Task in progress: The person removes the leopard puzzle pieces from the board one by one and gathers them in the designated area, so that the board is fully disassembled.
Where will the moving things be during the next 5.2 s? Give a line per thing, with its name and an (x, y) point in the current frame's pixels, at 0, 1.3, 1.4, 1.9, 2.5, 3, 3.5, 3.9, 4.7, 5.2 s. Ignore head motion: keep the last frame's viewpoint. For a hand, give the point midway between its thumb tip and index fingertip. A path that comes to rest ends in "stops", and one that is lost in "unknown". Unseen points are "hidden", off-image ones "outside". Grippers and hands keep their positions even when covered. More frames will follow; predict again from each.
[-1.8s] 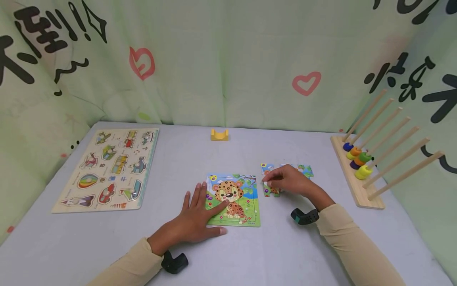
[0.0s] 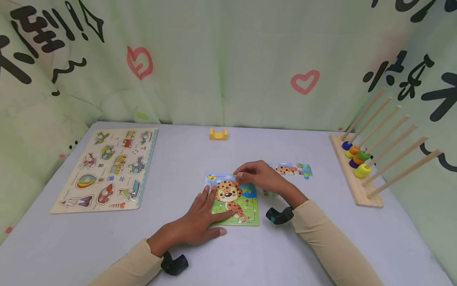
leopard face puzzle piece: (228, 195) (229, 195) (229, 195) (229, 194) (226, 192) (238, 185) (255, 179) (267, 178) (286, 182) (290, 187)
right hand: (242, 174) (233, 179) (233, 179) (235, 184) (233, 183) (242, 174) (259, 168) (272, 168) (293, 175) (294, 178)

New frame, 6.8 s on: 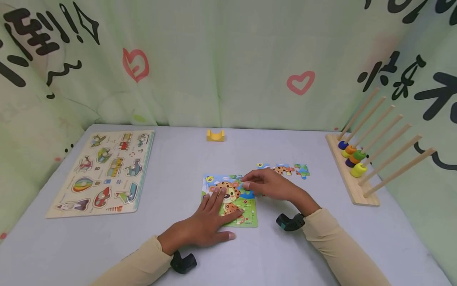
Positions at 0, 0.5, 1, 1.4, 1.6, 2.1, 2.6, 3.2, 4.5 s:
blue and green puzzle piece: (244, 195) (243, 197) (243, 198) (243, 199) (245, 197) (251, 196) (263, 195) (289, 189) (305, 188)
right hand: (248, 183) (244, 186) (244, 191) (244, 190) (245, 188) (253, 188) (265, 185) (288, 177) (305, 183)

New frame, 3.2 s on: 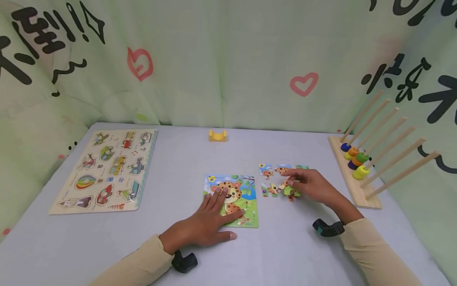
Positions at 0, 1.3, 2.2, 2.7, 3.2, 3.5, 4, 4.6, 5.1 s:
blue and green puzzle piece: (291, 190) (307, 189) stops
right hand: (290, 178) (307, 185) (309, 181) (300, 176) (281, 176) (266, 177) (238, 185) (224, 189) (221, 190)

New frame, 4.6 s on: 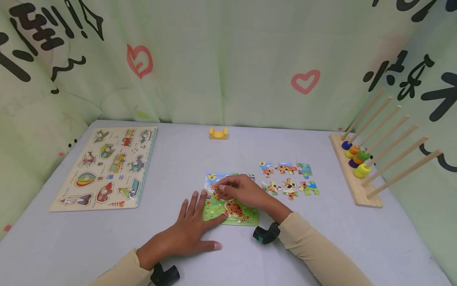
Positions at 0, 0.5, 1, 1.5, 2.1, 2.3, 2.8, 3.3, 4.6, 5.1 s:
green grass corner puzzle piece: (214, 210) (214, 210) (213, 207) (213, 207) (214, 207) (216, 206) (224, 202) (245, 198) (273, 207) (274, 209)
right hand: (224, 187) (221, 188) (219, 188) (218, 192) (218, 197) (218, 197) (230, 188) (250, 185) (278, 196) (277, 196)

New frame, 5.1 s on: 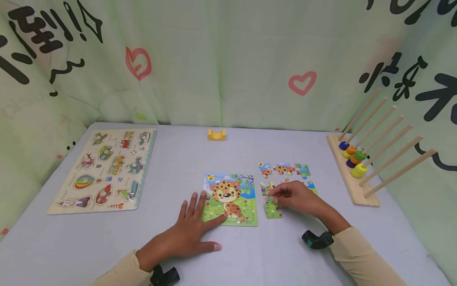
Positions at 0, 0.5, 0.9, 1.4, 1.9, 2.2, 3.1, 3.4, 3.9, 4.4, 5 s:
leopard paws puzzle piece: (231, 213) (231, 213) (231, 213) (231, 213) (231, 213) (231, 213) (230, 213) (230, 213) (230, 212) (234, 208) (255, 202)
left hand: (230, 228) (234, 229) (243, 233) (249, 235) (247, 232) unknown
right hand: (276, 197) (278, 197) (276, 192) (258, 185) (242, 191) (237, 194) (235, 200) (234, 202) (233, 204) (236, 197) (256, 192)

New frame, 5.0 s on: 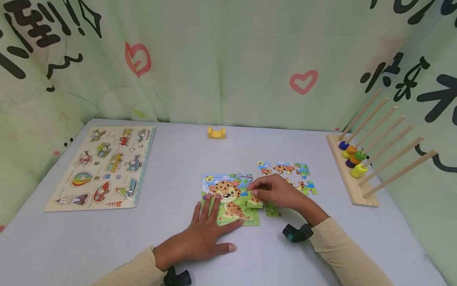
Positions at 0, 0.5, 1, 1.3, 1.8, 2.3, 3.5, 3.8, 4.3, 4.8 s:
leopard paws puzzle piece: (255, 201) (275, 200) (290, 205) (294, 208) (294, 209) (292, 213) (292, 213) hidden hidden hidden
right hand: (256, 191) (274, 190) (288, 195) (292, 198) (291, 200) (291, 197) (252, 195) (250, 197) (249, 195) (247, 200)

